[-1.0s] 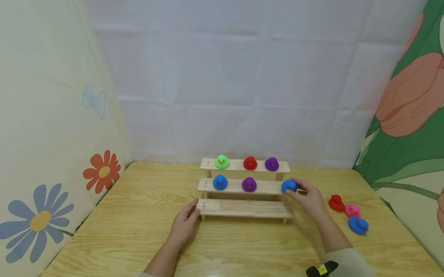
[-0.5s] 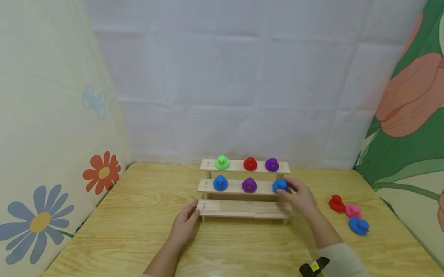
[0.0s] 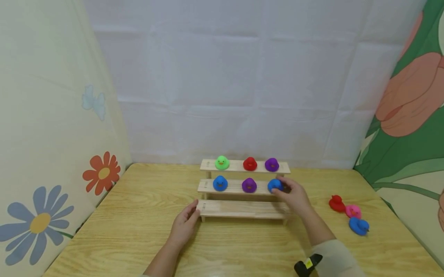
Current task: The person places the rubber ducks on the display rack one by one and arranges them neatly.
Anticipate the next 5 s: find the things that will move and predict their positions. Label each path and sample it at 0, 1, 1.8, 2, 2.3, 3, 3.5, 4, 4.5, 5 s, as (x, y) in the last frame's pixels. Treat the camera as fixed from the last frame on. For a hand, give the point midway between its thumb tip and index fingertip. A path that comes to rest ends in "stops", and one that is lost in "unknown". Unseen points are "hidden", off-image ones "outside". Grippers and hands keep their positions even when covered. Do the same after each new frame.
right hand: (260, 182) (259, 182) (278, 188) (284, 192) (294, 196) (312, 202) (325, 204) (337, 204) (341, 207) (337, 213)

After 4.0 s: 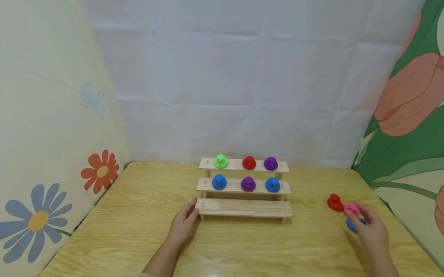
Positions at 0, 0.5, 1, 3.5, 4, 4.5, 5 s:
blue rubber duck: (355, 225) (356, 224) (352, 223) hidden (308, 208) (289, 209) (280, 207)
right hand: (335, 203) (339, 206) (335, 212) unknown

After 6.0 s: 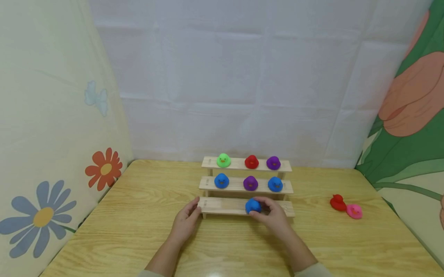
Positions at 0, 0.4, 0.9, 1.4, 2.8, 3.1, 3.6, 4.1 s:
blue rubber duck: (253, 206) (245, 205) (236, 204) (226, 204) (218, 204) stops
right hand: (237, 204) (229, 202) (220, 201) (209, 201) (201, 201) (202, 200) (209, 201) (221, 202)

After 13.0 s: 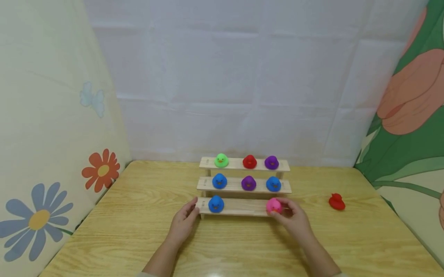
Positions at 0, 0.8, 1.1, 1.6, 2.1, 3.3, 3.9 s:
pink rubber duck: (274, 206) (256, 206) (250, 205) (247, 205) stops
right hand: (258, 204) (239, 204) (234, 203) (230, 203) (230, 203) (248, 201) (261, 201)

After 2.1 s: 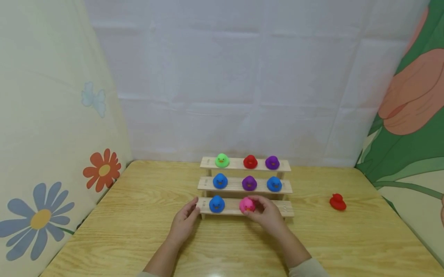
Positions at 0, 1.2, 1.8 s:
right hand: (231, 203) (249, 201) (262, 201)

